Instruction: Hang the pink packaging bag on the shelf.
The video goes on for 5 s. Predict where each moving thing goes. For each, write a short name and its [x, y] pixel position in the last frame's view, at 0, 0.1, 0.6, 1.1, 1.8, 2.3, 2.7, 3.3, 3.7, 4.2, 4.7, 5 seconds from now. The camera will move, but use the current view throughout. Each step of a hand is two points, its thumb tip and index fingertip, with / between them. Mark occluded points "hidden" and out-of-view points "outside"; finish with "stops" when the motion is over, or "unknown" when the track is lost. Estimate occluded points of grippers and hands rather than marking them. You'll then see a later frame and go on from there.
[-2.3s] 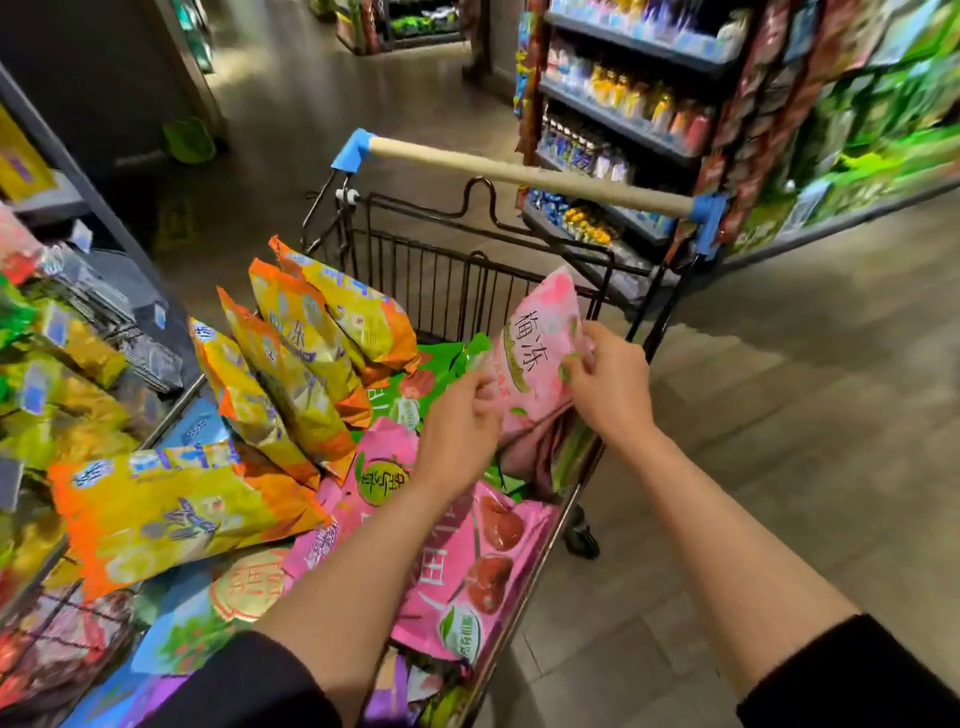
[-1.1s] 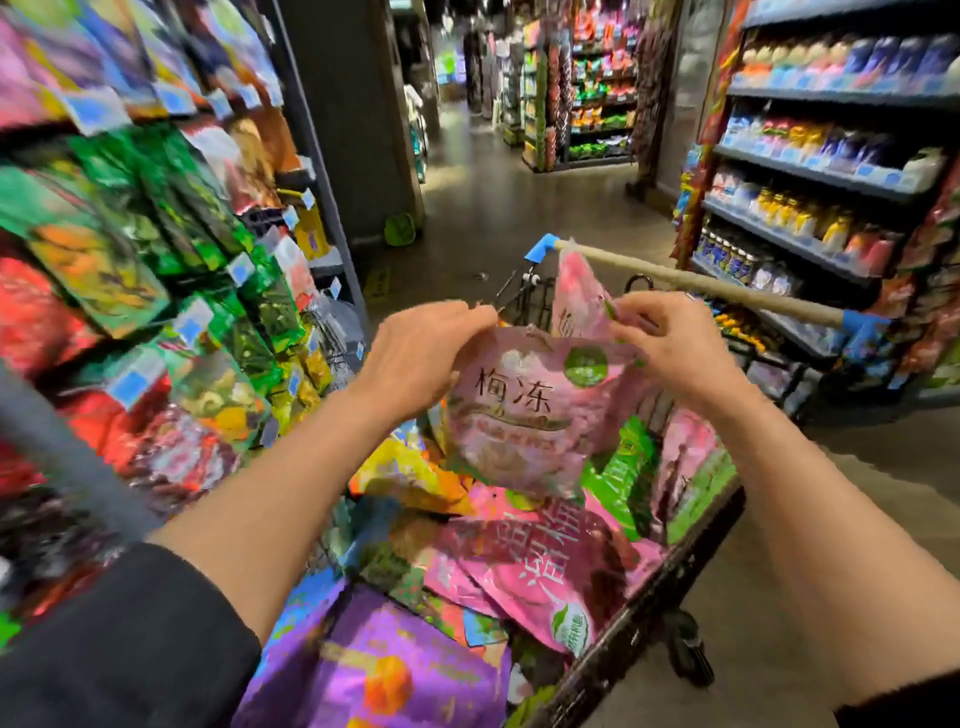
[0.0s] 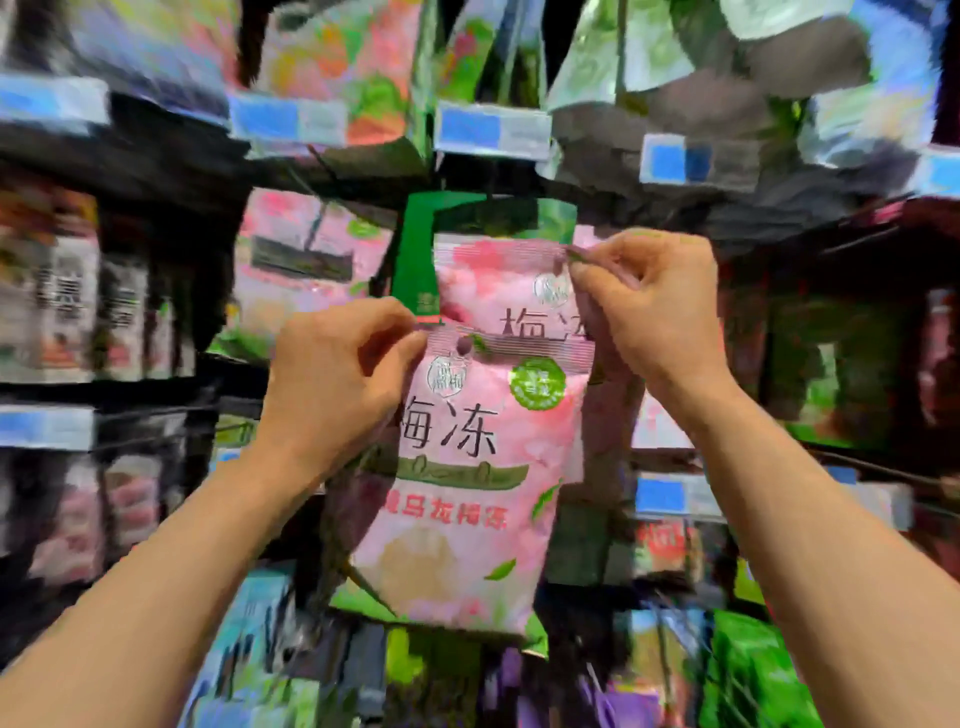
light pink plum jelly bag: [525, 308] [456, 291] [291, 243] [269, 217] [262, 217] [260, 223] [258, 212] [267, 219] [262, 216] [293, 226] [304, 233] [305, 231]
light pink plum jelly bag: [458, 480] [385, 473] [198, 396] [171, 379] [178, 374] [193, 390] [183, 377] [202, 388] [193, 387] [237, 383] [252, 374] [255, 372]
left hand: [421, 333]/[419, 338] [353, 310]/[351, 315] [173, 229]/[183, 237] [156, 221]/[165, 227] [168, 224]/[183, 222] [195, 243]/[205, 246] [186, 231]/[199, 233] [205, 248]/[217, 249] [195, 244]/[209, 244] [255, 249]/[255, 250] [271, 240]/[274, 240] [269, 242]/[272, 246]
right hand: [574, 263]/[573, 266] [496, 242]/[493, 248] [313, 191]/[316, 196] [319, 173]/[321, 168] [316, 162]/[319, 151] [310, 169]/[311, 182] [305, 154]/[310, 162] [311, 164]/[313, 159] [308, 169]/[304, 159] [319, 172]/[317, 147] stops

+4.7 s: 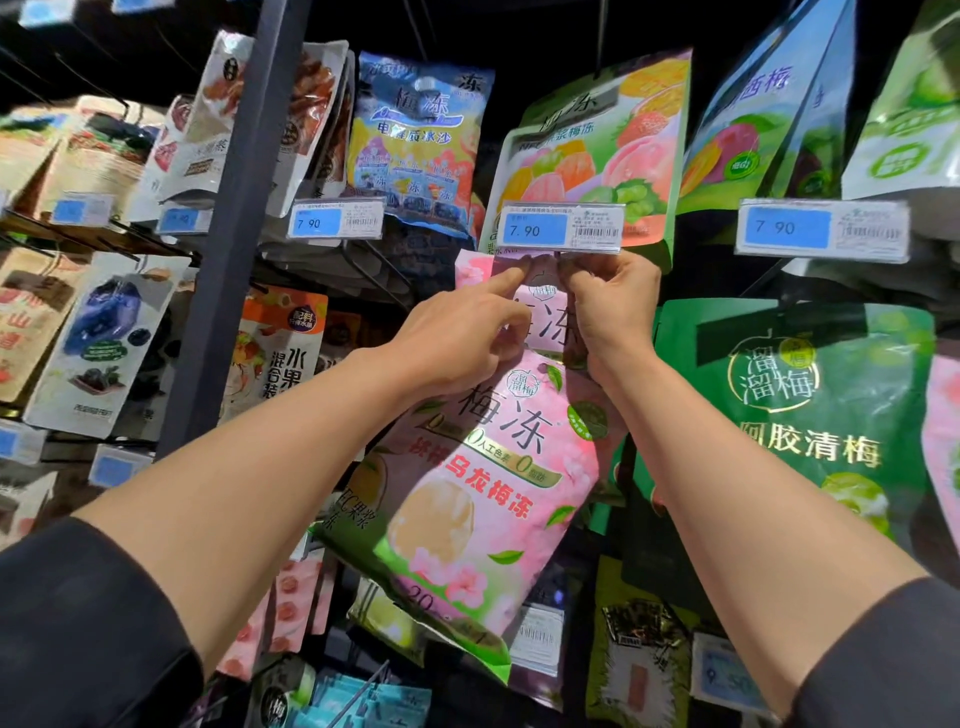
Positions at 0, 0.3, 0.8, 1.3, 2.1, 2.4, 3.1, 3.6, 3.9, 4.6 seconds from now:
light pink plum jelly bag: [547, 338] [546, 335] [545, 347] [601, 439] [601, 439] [601, 439] hidden hidden hidden hidden
light pink plum jelly bag: [473, 492] [474, 490] [486, 503] [498, 436] [504, 388] [511, 391] [507, 398] [525, 402] [532, 402] hidden
left hand: [507, 344]/[509, 344] [501, 345]/[506, 349] [516, 365]/[517, 370] [491, 290]/[491, 293] [478, 276]/[530, 203] [476, 275]/[527, 208] [473, 308]/[520, 227] [467, 310]/[522, 224] [517, 345]/[538, 244] unknown
right hand: [564, 276]/[554, 251] [561, 273]/[554, 248] [560, 293]/[558, 298] [535, 290]/[545, 310] [549, 288]/[554, 254] [560, 288]/[564, 245] [547, 312]/[610, 292] [535, 376]/[606, 315] [547, 398]/[588, 350] unknown

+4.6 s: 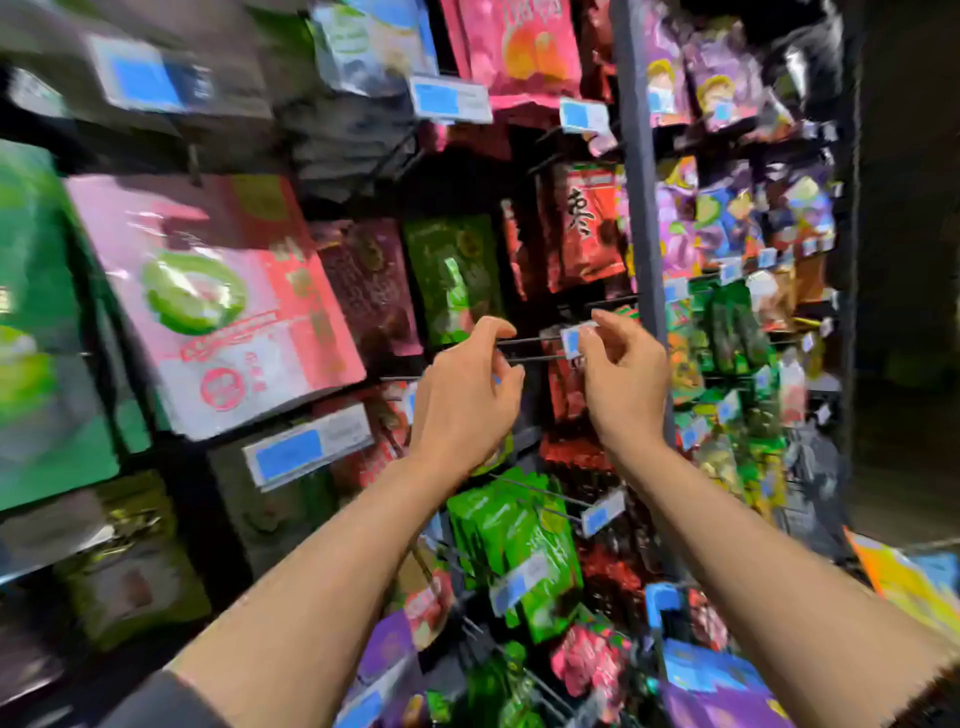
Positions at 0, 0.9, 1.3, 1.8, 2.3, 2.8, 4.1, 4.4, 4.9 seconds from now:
light pink plum jelly bag: hidden outside outside outside outside [941, 406] outside outside outside
light pink plum jelly bag: hidden outside outside outside outside [776, 416] outside outside outside
left hand: [518, 368]/[515, 338] outside outside outside outside [779, 355]/[756, 355] unknown
right hand: [584, 328]/[588, 313] outside outside outside outside [913, 324]/[872, 321] outside outside outside

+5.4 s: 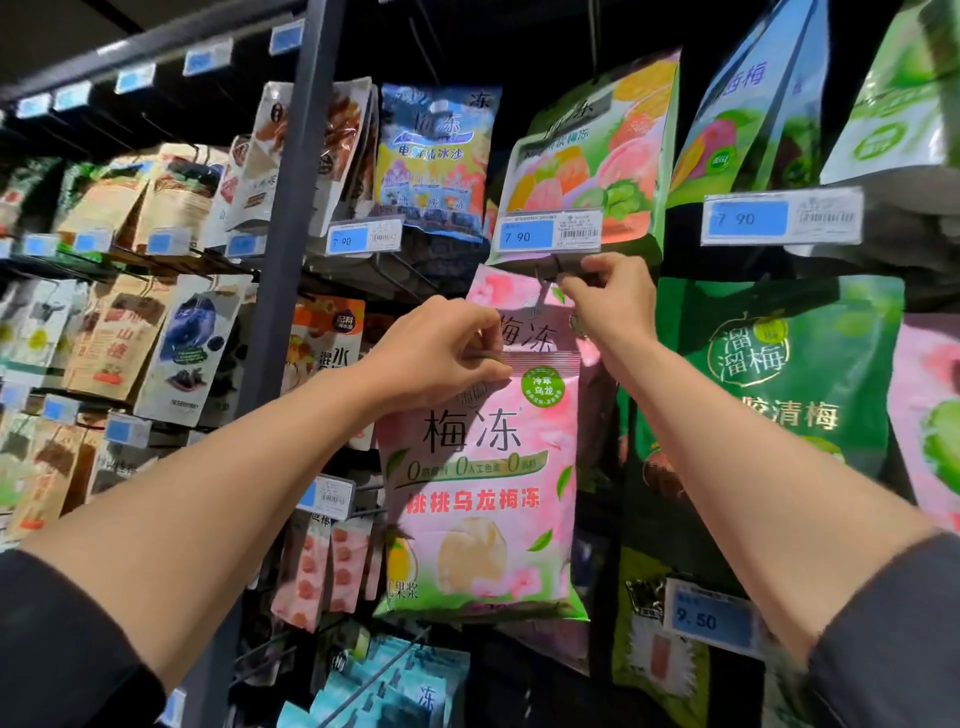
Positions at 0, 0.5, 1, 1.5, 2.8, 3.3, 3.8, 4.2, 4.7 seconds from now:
light pink plum jelly bag: [480, 488] [508, 450] [513, 388] [509, 386] [512, 393] [541, 391] [528, 375] stops
left hand: [514, 374]/[490, 363] [532, 322]/[511, 317] [490, 267]/[525, 213] [484, 280]/[522, 222] [485, 303]/[520, 221] [488, 316]/[520, 228] [567, 390]/[578, 327] outside unknown
right hand: [561, 278]/[573, 269] [513, 358]/[530, 345] [546, 289]/[553, 288] [554, 293]/[547, 265] [555, 294]/[591, 290] [514, 397]/[547, 341] [573, 414]/[577, 340] outside unknown

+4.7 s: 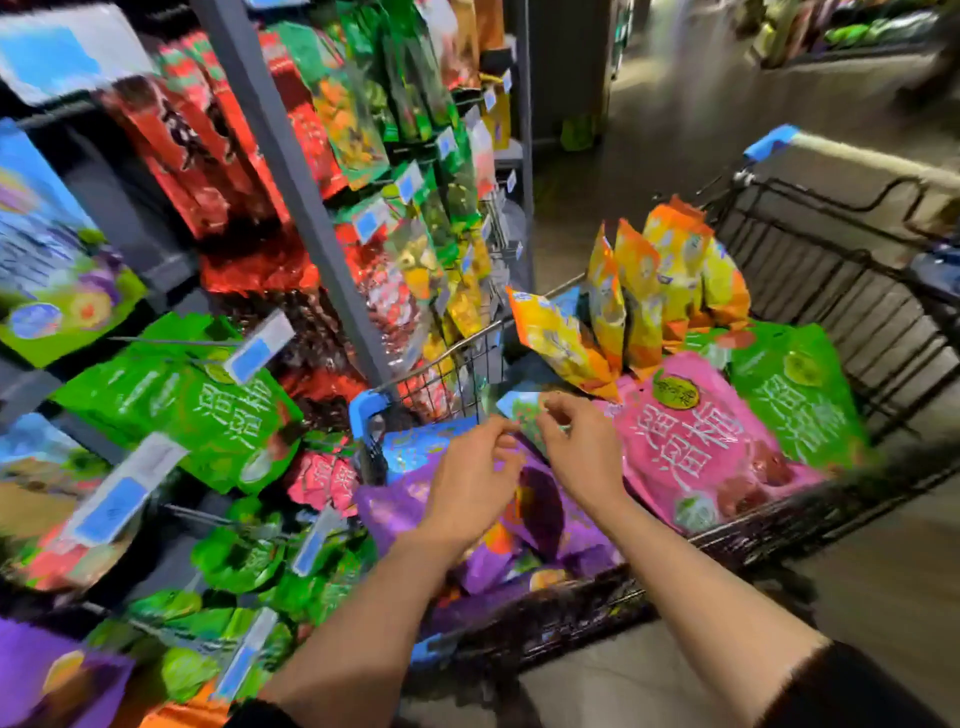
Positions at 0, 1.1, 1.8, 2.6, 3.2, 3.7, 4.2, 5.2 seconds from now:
hot pink dried plum bag: [702, 443] [683, 434] [654, 416] [231, 425] hidden hidden outside hidden
hot pink dried plum bag: [622, 435] [622, 435] [565, 447] outside hidden hidden hidden hidden
left hand: [512, 454]/[520, 431] [602, 470]/[600, 473] [535, 444]/[519, 443] outside unknown
right hand: [540, 418]/[542, 408] [699, 449]/[741, 427] [681, 392]/[691, 371] [314, 339]/[310, 318] unknown

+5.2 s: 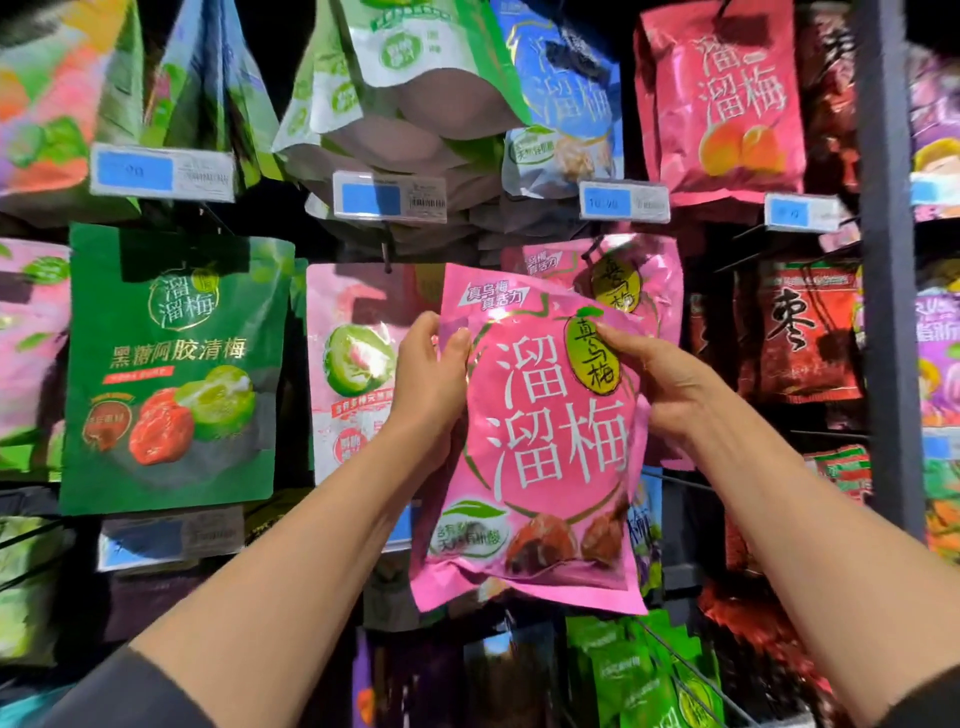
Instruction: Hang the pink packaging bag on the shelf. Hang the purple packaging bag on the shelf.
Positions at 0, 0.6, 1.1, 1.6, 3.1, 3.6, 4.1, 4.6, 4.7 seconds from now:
hot pink dried plum bag: [537, 438] [620, 367] [597, 363] [584, 368] hidden hidden hidden hidden hidden
left hand: [468, 325]/[469, 338] [566, 237]/[596, 171] [547, 252]/[598, 193] [540, 258]/[596, 196] outside outside outside outside outside
right hand: [587, 337]/[568, 341] [640, 266]/[657, 259] [619, 266]/[628, 261] [604, 278]/[618, 275] unknown

